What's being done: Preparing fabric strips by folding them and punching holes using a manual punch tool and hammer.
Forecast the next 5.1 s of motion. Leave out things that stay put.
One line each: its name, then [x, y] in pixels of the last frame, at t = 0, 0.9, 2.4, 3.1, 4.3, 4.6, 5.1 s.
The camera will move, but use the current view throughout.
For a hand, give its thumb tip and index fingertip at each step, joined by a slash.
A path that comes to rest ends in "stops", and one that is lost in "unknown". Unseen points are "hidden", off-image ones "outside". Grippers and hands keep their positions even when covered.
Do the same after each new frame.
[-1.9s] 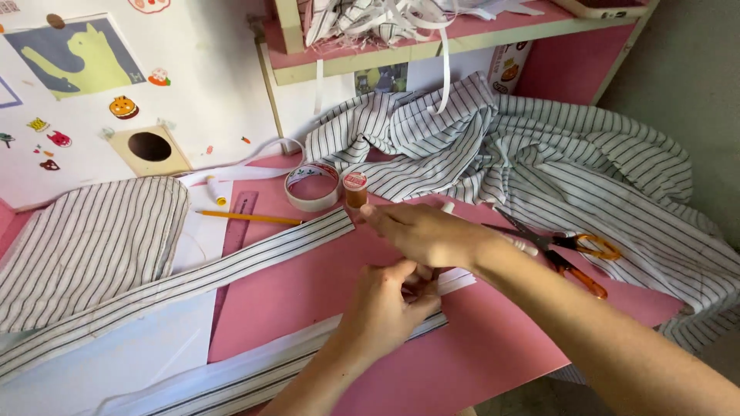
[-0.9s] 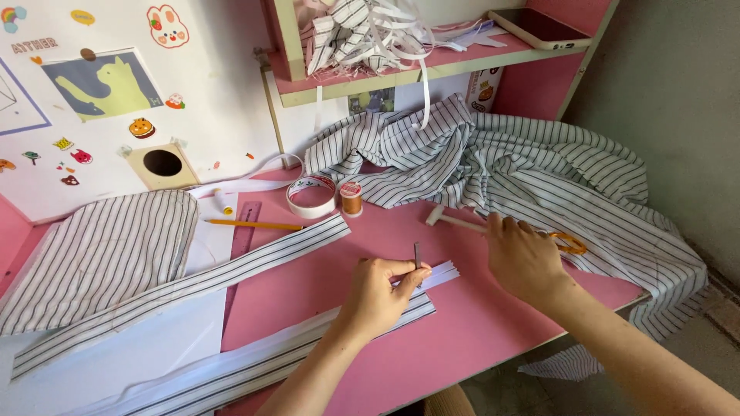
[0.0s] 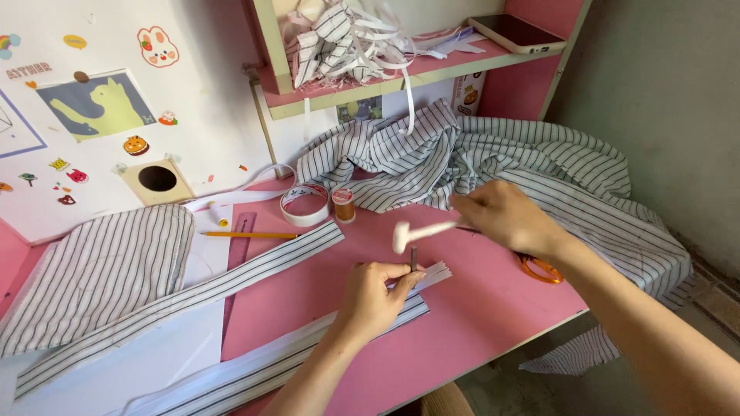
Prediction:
small white mallet: [427, 231] [436, 236] [391, 236] [390, 239] [390, 240] [425, 221] [465, 186]
left hand: [416, 273]/[419, 274] [415, 274]/[420, 272] [414, 269]/[418, 267] [416, 271]/[422, 275] [414, 273]/[417, 280] [411, 278]/[415, 286] [412, 284]/[414, 292]
right hand: [456, 196]/[485, 227] [469, 202]/[493, 226] [425, 224]/[434, 266] [424, 226]/[432, 265] [423, 227]/[431, 266] [451, 196]/[448, 239] [481, 181]/[508, 213]

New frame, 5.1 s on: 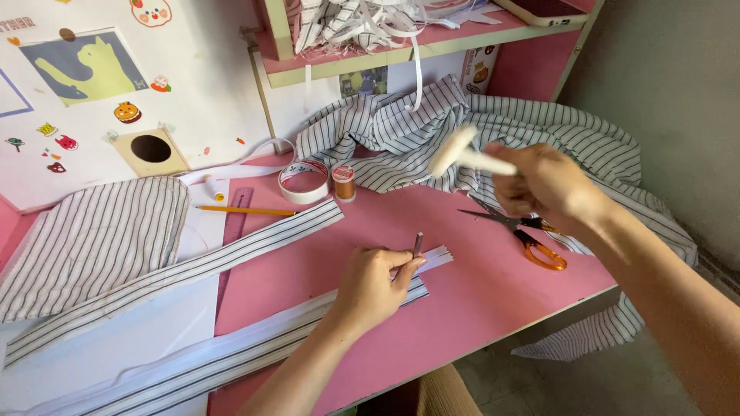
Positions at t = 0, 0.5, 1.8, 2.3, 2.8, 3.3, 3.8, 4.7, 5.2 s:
small white mallet: [476, 159] [537, 139] [400, 219] [398, 222] [398, 222] [417, 217] [441, 205] [394, 220] [393, 225]
metal punch tool: [416, 247] [416, 246] [403, 231] [409, 233] [412, 234] [413, 239] [414, 239] [405, 236] [392, 226]
striped fabric strip with white edging: [246, 349] [245, 347] [257, 335] [259, 335] [260, 336] [257, 338] [252, 342] [253, 340] [261, 334]
left hand: [414, 261]/[416, 269] [414, 258]/[415, 269] [413, 245]/[416, 245] [417, 247]/[420, 247] [416, 249]/[421, 252] [411, 256]/[416, 268] [412, 256]/[414, 272] [412, 252]/[416, 258] [401, 242]/[406, 254]
right hand: [492, 157]/[519, 192] [494, 165]/[516, 210] [433, 205]/[437, 252] [436, 205]/[440, 251] [437, 205]/[441, 250] [454, 195]/[464, 233] [487, 167]/[510, 209] [434, 199]/[440, 247] [433, 204]/[437, 250]

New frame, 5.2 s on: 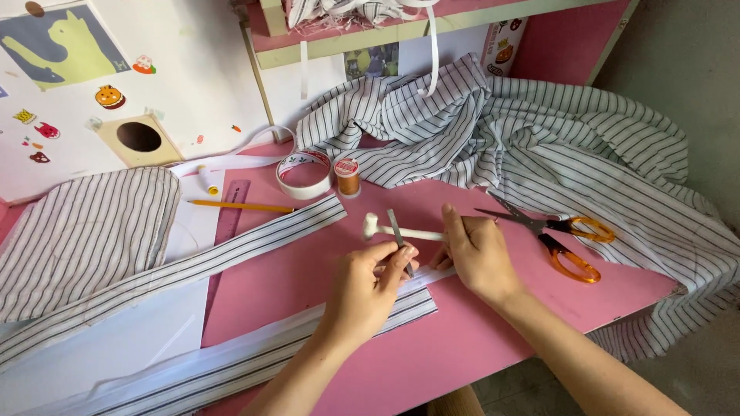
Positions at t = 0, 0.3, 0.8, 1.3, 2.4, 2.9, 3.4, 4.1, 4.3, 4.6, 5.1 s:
small white mallet: [399, 231] [398, 231] [398, 229] [396, 230] [488, 171] [485, 195] [386, 233] [389, 225] stops
metal punch tool: [398, 233] [413, 242] [426, 252] [426, 253] [424, 261] [422, 257] [403, 245] [417, 251] stops
striped fabric strip with white edging: [246, 358] [244, 357] [246, 357] [245, 356] [230, 370] [233, 367] [219, 371] [234, 369] stops
left hand: [408, 253]/[414, 266] [417, 262]/[422, 271] [424, 269]/[430, 266] [424, 269]/[429, 265] [422, 277]/[407, 297] [424, 274]/[413, 294] [414, 265]/[417, 274] [419, 267]/[427, 275] [419, 267]/[428, 277] stops
right hand: [446, 207]/[450, 261] [445, 206]/[449, 261] [447, 205]/[448, 262] [447, 206]/[443, 262] [538, 137]/[563, 191] [513, 169]/[551, 215] [425, 209]/[440, 255] [433, 205]/[442, 252] stops

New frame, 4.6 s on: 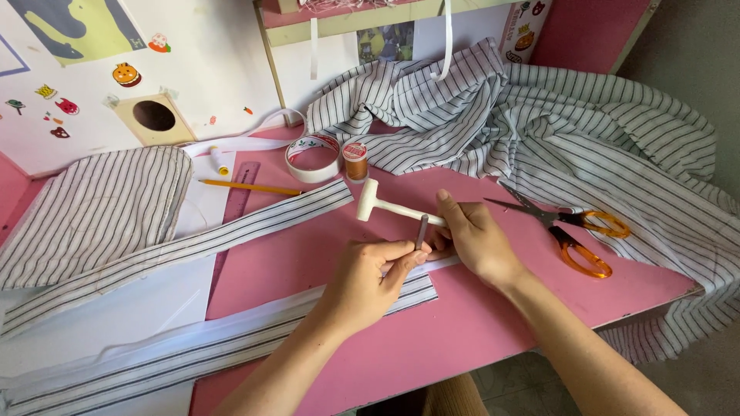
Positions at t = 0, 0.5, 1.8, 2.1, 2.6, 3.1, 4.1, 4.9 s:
small white mallet: [392, 207] [393, 208] [555, 127] [460, 176] [405, 201] stops
metal punch tool: [421, 235] [421, 237] [424, 240] [409, 227] [389, 213] [319, 174] hidden [222, 215]
striped fabric strip with white edging: [236, 339] [235, 340] [232, 337] [210, 341] [221, 338] [242, 325] [249, 318] [326, 279]
left hand: [422, 250]/[429, 268] [421, 253]/[429, 265] [422, 259]/[416, 274] [410, 250]/[411, 270] [396, 234]/[406, 234] [329, 190]/[347, 187] [220, 212]/[204, 192] [348, 201]/[349, 193]
right hand: [442, 192]/[447, 239] [443, 190]/[447, 237] [523, 158]/[547, 211] [496, 165]/[507, 228] [423, 246]/[428, 218] [415, 248]/[428, 212] [407, 181]/[402, 187] [400, 211]/[392, 213]

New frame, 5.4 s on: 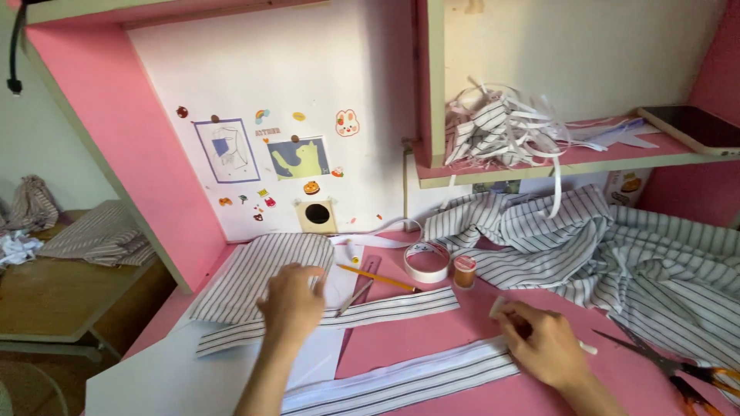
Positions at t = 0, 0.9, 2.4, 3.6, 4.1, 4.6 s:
striped fabric strip with white edging: [358, 389] [331, 401] outside outside outside [433, 335]
sewing needle with thread: hidden hidden [472, 279] outside [567, 306] [510, 253]
left hand: [319, 282]/[323, 275] [237, 302]/[225, 298] [468, 413]/[488, 350] outside [508, 384]/[485, 345] [464, 294]/[462, 292]
right hand: [504, 320]/[494, 316] [505, 317]/[500, 313] [499, 311]/[483, 305] outside [581, 311]/[563, 308] [523, 263]/[510, 257]

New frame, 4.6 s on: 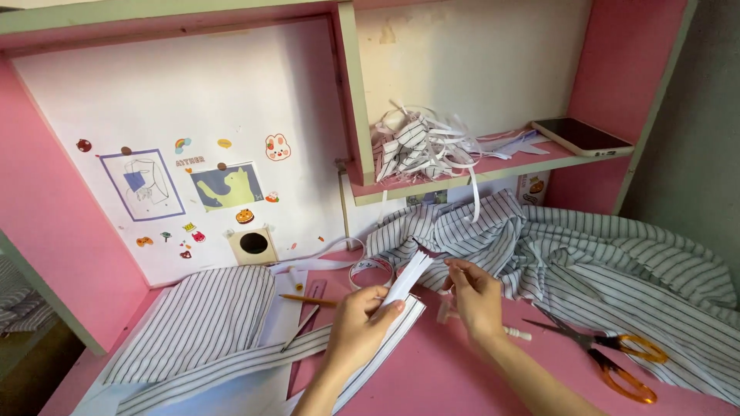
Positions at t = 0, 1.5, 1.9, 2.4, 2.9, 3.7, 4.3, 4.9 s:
striped fabric strip with white edging: [372, 355] [371, 306] [307, 306] [314, 308] [372, 298] [374, 304] [374, 306] [320, 299]
sewing needle with thread: [442, 261] [396, 306] [396, 306] [396, 307] [397, 307] [399, 307] [398, 309] hidden
left hand: [403, 307]/[402, 305] [387, 311]/[384, 316] [384, 303]/[383, 300] [385, 303]/[386, 298] [390, 307]/[397, 305] [392, 310]/[395, 307] stops
right hand: [454, 269]/[443, 265] [404, 311]/[398, 318] [405, 308]/[398, 319] [402, 310]/[396, 316] [403, 313]/[398, 313] [403, 311]/[400, 316] [402, 310]/[398, 314] [413, 313]/[405, 310]

